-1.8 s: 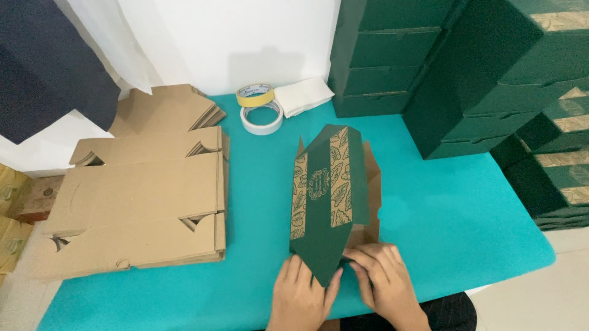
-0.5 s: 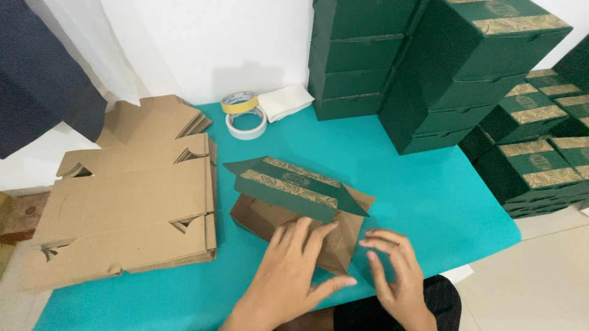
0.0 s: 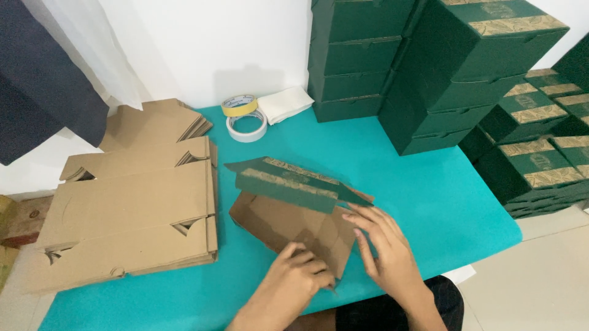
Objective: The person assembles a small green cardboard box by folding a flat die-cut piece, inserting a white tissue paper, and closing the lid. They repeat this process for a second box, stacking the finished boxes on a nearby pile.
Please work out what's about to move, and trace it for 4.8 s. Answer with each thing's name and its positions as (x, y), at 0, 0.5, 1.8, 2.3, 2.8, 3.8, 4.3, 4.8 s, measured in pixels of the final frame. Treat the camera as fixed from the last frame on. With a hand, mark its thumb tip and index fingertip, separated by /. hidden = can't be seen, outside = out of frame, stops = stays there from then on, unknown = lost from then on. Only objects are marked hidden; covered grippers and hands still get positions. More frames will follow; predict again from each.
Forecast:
green cardboard box with leaf-patterned lid: (299, 216) (283, 218) (276, 206) (284, 195) (291, 191) (289, 191) (285, 196) (295, 190)
left hand: (324, 280)/(327, 282) (315, 252)/(273, 262) (307, 230)/(286, 246) (309, 229)/(292, 244) (301, 245)/(298, 239) (304, 236)/(286, 246) (305, 235)/(283, 244) (296, 243)/(279, 253)
right hand: (355, 234)/(345, 218) (347, 235)/(337, 223) (337, 227)/(333, 221) (323, 239)/(332, 202) (329, 222)/(327, 216) (324, 222)/(309, 213) (324, 226)/(312, 215) (332, 221)/(322, 219)

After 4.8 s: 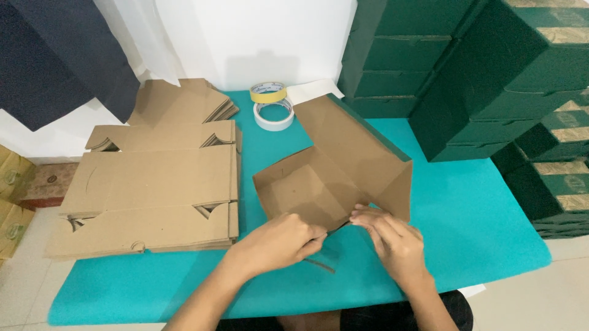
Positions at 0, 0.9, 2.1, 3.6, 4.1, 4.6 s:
white tissue paper sheet: hidden hidden hidden (318, 79) (311, 88) (311, 91)
left hand: (321, 241)/(304, 249) (315, 254)/(306, 252) (309, 249)/(312, 239) unknown
right hand: (363, 223)/(353, 220) (340, 231)/(335, 224) (339, 239)/(334, 227) (329, 100)/(322, 99) (309, 100)/(309, 90) (316, 100)/(311, 87)

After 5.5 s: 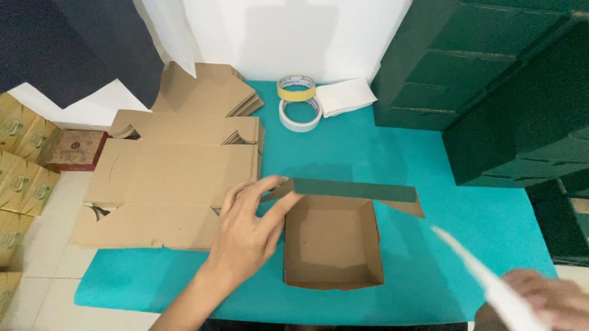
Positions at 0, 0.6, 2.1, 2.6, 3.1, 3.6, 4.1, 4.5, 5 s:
white tissue paper sheet: (488, 283) (315, 237) hidden hidden hidden hidden hidden hidden hidden
left hand: (276, 205)/(296, 194) (264, 206)/(295, 188) (286, 261)/(285, 233) (285, 260)/(284, 230) (296, 278)/(294, 237) (299, 277)/(302, 245) (303, 280)/(302, 250) (312, 269)/(310, 238) (327, 236)/(310, 198)
right hand: (522, 274)/(516, 283) (326, 247)/(319, 247) (399, 263)/(396, 241) (395, 267)/(388, 245) (385, 274)/(381, 250) (383, 276)/(378, 255) (370, 278)/(373, 259) (380, 260)/(368, 243) (346, 230)/(353, 194)

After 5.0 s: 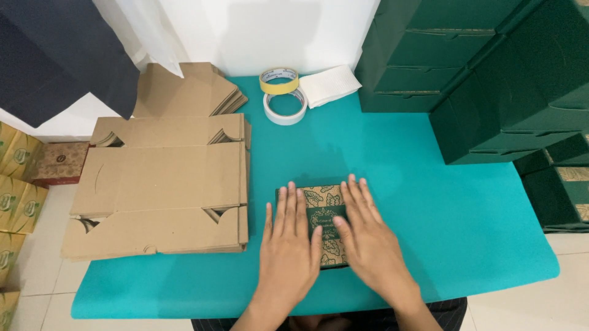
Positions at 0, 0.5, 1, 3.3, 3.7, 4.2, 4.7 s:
green cardboard box with leaf-patterned lid: (325, 225) (326, 225) (408, 208) hidden hidden hidden hidden
flat die-cut box blank, brown and green: (166, 170) (166, 170) (166, 170) (166, 170) (166, 170) (143, 189) (140, 191)
left hand: (320, 229)/(300, 191) (318, 264)/(276, 215) (377, 256)/(352, 196) (438, 288)/(463, 264) (243, 282)/(247, 262) (181, 256)/(173, 229) (187, 255)/(176, 226)
right hand: (339, 220)/(343, 184) (362, 262)/(373, 223) (465, 245)/(476, 210) (566, 86)/(558, 88) (232, 240)/(233, 221) (237, 256)/(230, 215) (235, 254)/(225, 217)

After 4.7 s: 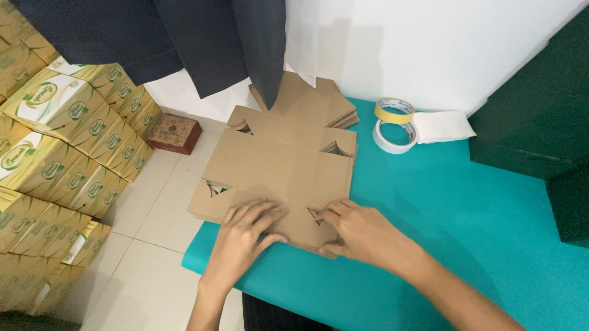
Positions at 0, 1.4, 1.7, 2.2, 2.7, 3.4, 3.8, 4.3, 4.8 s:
flat die-cut box blank, brown and green: (278, 170) (275, 164) (276, 165) (285, 176) (397, 271) (477, 298) (476, 290) (455, 266) (452, 260)
left hand: (287, 239)/(284, 211) (289, 215)/(289, 210) (288, 219)/(290, 213) (276, 227)/(280, 209) outside/(373, 319) outside (373, 321)/(409, 293) outside/(397, 310) outside/(417, 305)
right hand: (322, 254)/(319, 216) (317, 221)/(317, 213) (330, 215)/(325, 211) (359, 243)/(343, 238) (456, 313)/(440, 296) outside outside outside outside/(456, 316)

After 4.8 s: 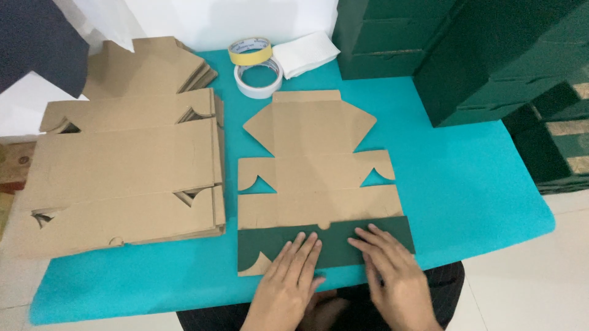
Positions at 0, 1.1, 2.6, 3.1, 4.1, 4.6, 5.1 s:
flat die-cut box blank, brown and green: (318, 188) (315, 195) (323, 187) (323, 178) stops
left hand: (325, 282)/(319, 243) (309, 265)/(300, 231) (297, 271)/(263, 213) (330, 302)/(317, 218) (301, 241)/(298, 220) (319, 237)/(307, 221) (320, 232)/(313, 195)
right hand: (364, 256)/(350, 239) (365, 252)/(370, 221) (405, 246)/(422, 197) (346, 250)/(347, 201) (370, 235)/(363, 228) (350, 231)/(352, 211) (318, 240)/(322, 196)

